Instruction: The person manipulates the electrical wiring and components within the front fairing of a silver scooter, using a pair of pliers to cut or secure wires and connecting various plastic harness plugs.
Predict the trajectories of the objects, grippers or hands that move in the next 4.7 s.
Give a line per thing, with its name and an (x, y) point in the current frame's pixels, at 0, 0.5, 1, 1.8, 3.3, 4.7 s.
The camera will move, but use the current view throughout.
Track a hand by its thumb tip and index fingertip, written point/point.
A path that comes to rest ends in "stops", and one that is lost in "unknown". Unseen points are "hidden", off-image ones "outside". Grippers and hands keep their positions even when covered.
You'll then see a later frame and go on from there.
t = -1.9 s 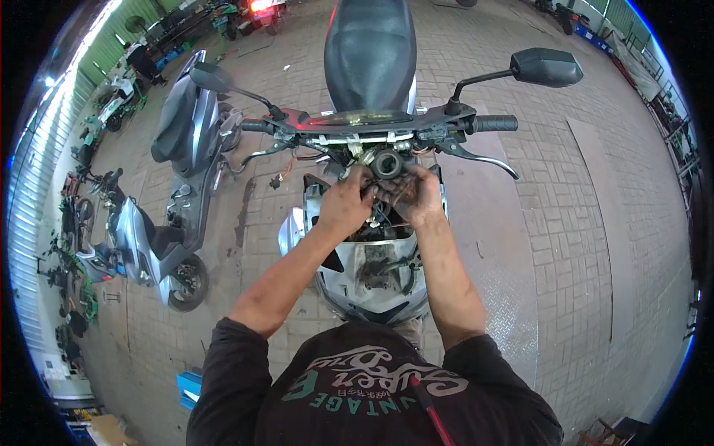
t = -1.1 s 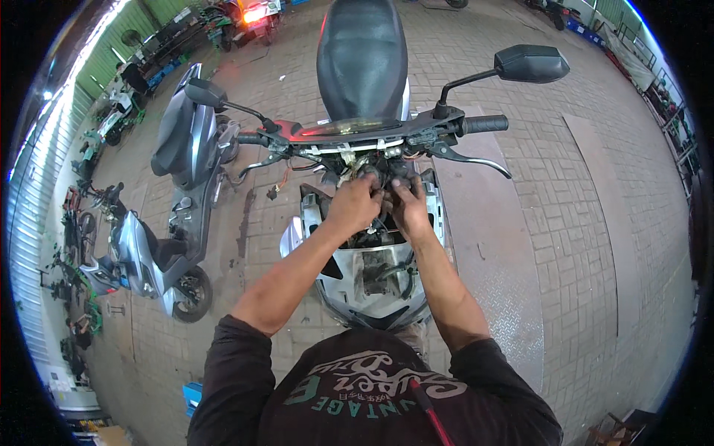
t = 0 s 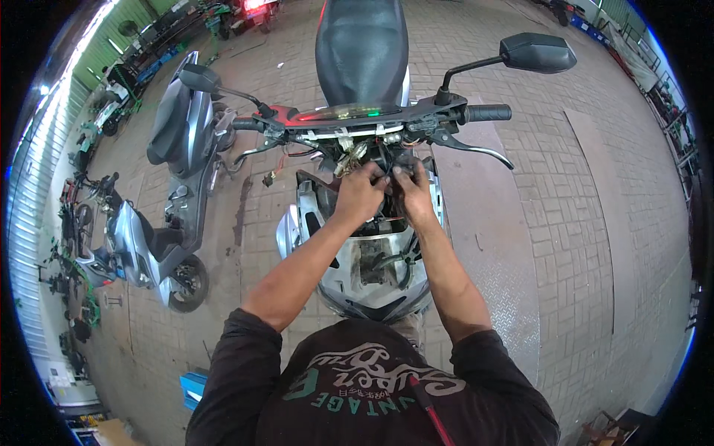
left hand: (385, 180)/(378, 177) (368, 177)/(360, 168) (388, 168)/(384, 170) (374, 165)/(367, 169) (387, 169)/(377, 169) (389, 165)/(383, 169)
right hand: (396, 168)/(394, 164) (407, 158)/(394, 162) (393, 167)/(392, 161) (390, 161)/(392, 162) (391, 166)/(391, 160) (394, 171)/(390, 160)

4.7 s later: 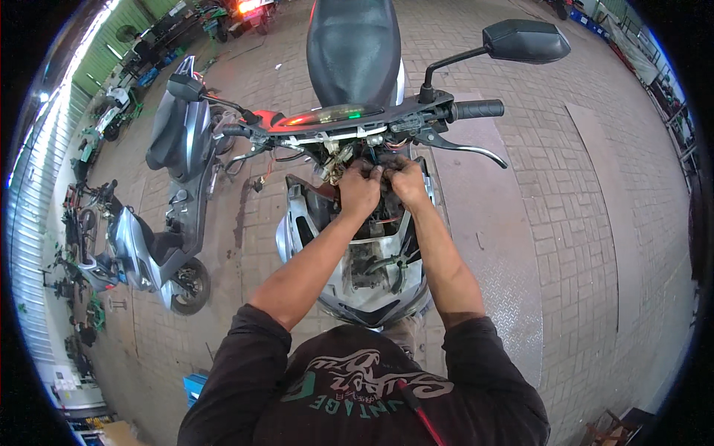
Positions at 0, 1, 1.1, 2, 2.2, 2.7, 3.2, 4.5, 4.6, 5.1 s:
black electrical tape roll: (394, 165) (375, 162) (377, 170) (370, 171) (360, 166) (389, 167) (385, 158) (359, 258) stops
small black switch: hidden hidden hidden hidden hidden hidden hidden (385, 252) (399, 239) (408, 227)
multicolored wire bundle: (379, 168) (365, 172) (362, 172) (391, 160) (384, 159) (375, 169) (370, 163) (369, 191) (370, 194) (394, 160)
left hand: (379, 168)/(373, 172) (363, 172)/(357, 162) (365, 169)/(356, 163) (386, 162)/(389, 172) (377, 168)/(377, 172) (375, 167)/(367, 164) (371, 159)/(367, 165) (370, 192)/(372, 189) (369, 193)/(373, 192) (390, 222)/(395, 192)
right hand: (385, 173)/(381, 162) (393, 155)/(378, 152) (392, 152)/(379, 154) (388, 158)/(383, 156) (382, 164)/(380, 158) (393, 150)/(388, 150) (380, 164)/(386, 155) (370, 254)/(381, 235) (387, 238)/(406, 217) (403, 229)/(409, 215)

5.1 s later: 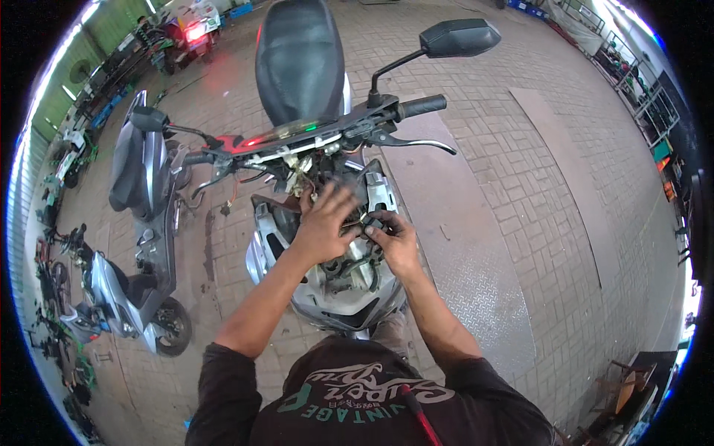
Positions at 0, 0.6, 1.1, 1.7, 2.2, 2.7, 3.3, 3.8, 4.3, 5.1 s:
small black switch: (373, 225) (383, 197) (410, 214) (502, 207) (496, 138) (453, 84) (470, 140) (475, 142) (478, 163) (489, 195)
multicolored wire bundle: (348, 178) (348, 178) (348, 178) (348, 178) (345, 154) (349, 159) (353, 164) (346, 148) (346, 154) (345, 162)
left hand: (355, 222)/(355, 194) (366, 211)/(363, 194) (367, 197)/(360, 186) (337, 179)/(329, 173) (337, 168)/(328, 168) (331, 155)/(329, 149) (348, 165)/(340, 156) (342, 150)/(336, 147) (341, 157)/(334, 154) (343, 165)/(338, 161)
right hand: (368, 227)/(371, 214) (384, 196)/(382, 190) (410, 213)/(406, 211) (501, 201)/(498, 200) (495, 133)/(491, 132) (437, 74)/(431, 73) (466, 138)/(463, 136) (472, 142)/(470, 139) (476, 166)/(474, 163) (486, 198)/(485, 196)

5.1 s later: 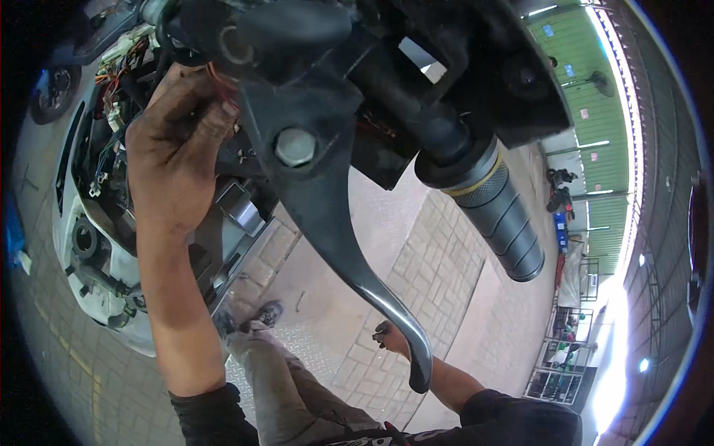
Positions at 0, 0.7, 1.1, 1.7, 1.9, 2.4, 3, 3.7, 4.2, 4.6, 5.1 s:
small black switch: (379, 336) (318, 346) (340, 352) (335, 339) (340, 342) (345, 336) (344, 333) (345, 330) (354, 332) (345, 333) (352, 335)
multicolored wire bundle: (221, 80) (254, 67) (227, 60) (219, 70) (218, 71) (223, 74) (217, 105) (255, 79) (316, 72) (325, 49) (273, 82)
left hand: (235, 99)/(239, 79) (233, 74)/(254, 54) (230, 70)/(239, 66) (253, 80)/(260, 60) (244, 79)/(250, 69) (228, 75)/(251, 68) (227, 106)/(243, 105) (291, 142)/(274, 96) (330, 124)/(320, 95) (316, 82)/(300, 73) (279, 119)/(234, 74)
right hand: (374, 336)/(376, 331) (311, 350)/(312, 347) (332, 356)/(335, 349) (328, 339)/(331, 335) (333, 342)/(335, 337) (336, 337)/(340, 335) (336, 334)/(340, 330) (337, 330)/(340, 326) (345, 332)/(344, 328) (335, 333)/(339, 328) (344, 334)/(348, 330)

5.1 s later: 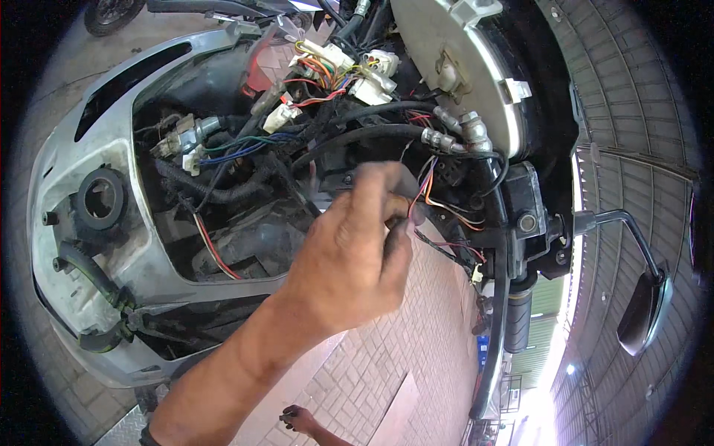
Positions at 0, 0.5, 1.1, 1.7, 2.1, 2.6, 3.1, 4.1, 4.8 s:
small black switch: (288, 417) (289, 416) (291, 414) (296, 418) (302, 423) (323, 415) (365, 404) (331, 415) (332, 428)
multicolored wire bundle: (426, 198) (431, 191) (414, 191) (441, 207) (445, 201) (439, 199) (430, 200) (462, 130) (462, 130)
left hand: (415, 223)/(404, 175) (415, 186)/(402, 178) (389, 175)/(379, 168) (423, 196)/(411, 184) (420, 210)/(410, 175) (418, 206)/(397, 191) (409, 215)/(379, 183) (344, 112)/(352, 84) (359, 120)/(373, 92)
right hand: (280, 415)/(282, 412) (282, 415)/(283, 412) (284, 415)/(285, 410) (288, 416)/(290, 413) (293, 419)/(295, 416) (320, 413)/(318, 409) (358, 400)/(359, 396) (325, 414)/(327, 409) (321, 425)/(325, 420)

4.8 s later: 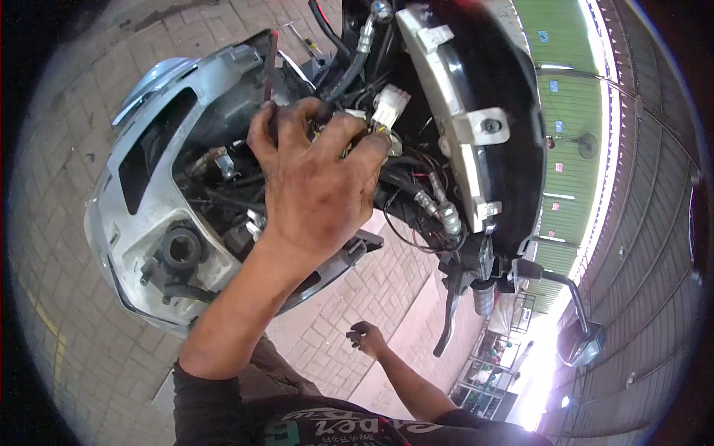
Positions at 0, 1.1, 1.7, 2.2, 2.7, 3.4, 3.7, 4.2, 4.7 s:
small black switch: (355, 334) (356, 330) (355, 314) (332, 334) (355, 306) (362, 275) (389, 236) (395, 215) (401, 193)
left hand: (366, 162)/(376, 141) (422, 239)/(402, 208) (381, 219)/(370, 199) (250, 168)/(249, 152) (328, 115)/(300, 107) (370, 81)/(336, 75) (333, 208)/(289, 179) (339, 286)/(290, 254) (409, 46)/(382, 43)
right hand: (347, 332)/(351, 328) (350, 329)/(352, 325) (348, 314)/(350, 310) (333, 329)/(332, 328) (357, 305)/(357, 303) (363, 272)/(363, 271) (392, 228)/(391, 227) (394, 221)/(395, 222) (401, 194)/(399, 194)

